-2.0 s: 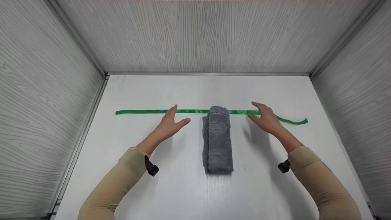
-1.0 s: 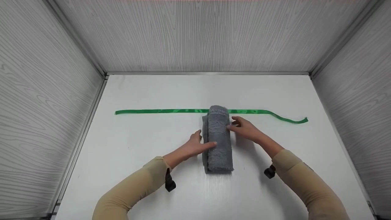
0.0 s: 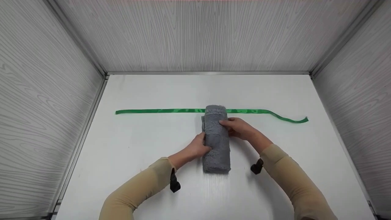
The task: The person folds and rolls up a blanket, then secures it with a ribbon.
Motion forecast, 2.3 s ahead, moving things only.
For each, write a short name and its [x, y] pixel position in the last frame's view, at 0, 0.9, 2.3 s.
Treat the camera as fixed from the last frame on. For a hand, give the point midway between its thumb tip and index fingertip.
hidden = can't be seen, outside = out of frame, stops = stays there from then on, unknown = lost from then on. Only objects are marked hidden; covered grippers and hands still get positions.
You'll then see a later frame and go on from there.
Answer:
rolled gray blanket: [216, 138] [219, 137] [231, 114]
left hand: [206, 137] [209, 136] [224, 128]
right hand: [219, 118] [219, 116] [233, 94]

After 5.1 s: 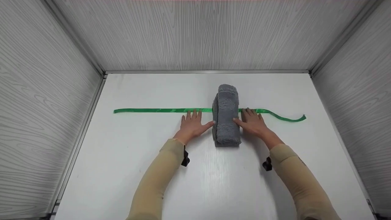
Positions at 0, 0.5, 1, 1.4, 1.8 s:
rolled gray blanket: [227, 115] [224, 119] [221, 126] stops
green satin ribbon: [210, 110] [207, 114] [204, 119] stops
left hand: [204, 113] [203, 120] [201, 127] unknown

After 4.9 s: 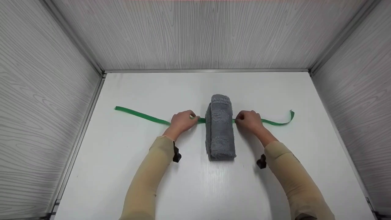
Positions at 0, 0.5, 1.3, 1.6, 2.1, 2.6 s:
left hand: [194, 114] [183, 118] [159, 115] [151, 113] [143, 112] [142, 109]
right hand: [234, 117] [240, 118] [267, 119] [279, 118] [292, 110] [289, 95]

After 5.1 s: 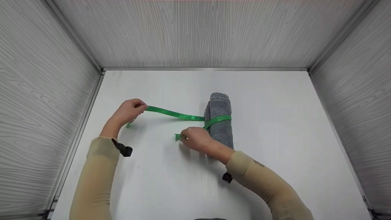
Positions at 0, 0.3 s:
right hand: [179, 134] [195, 116]

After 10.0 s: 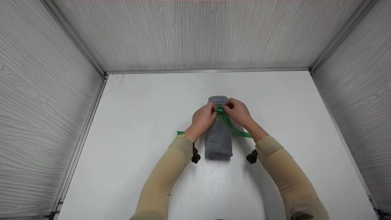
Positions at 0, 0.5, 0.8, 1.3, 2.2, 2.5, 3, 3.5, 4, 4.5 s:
right hand: [221, 104] [222, 108] [224, 100] [223, 107] [227, 107] [230, 101] [234, 103] [227, 106] [247, 91] [257, 88]

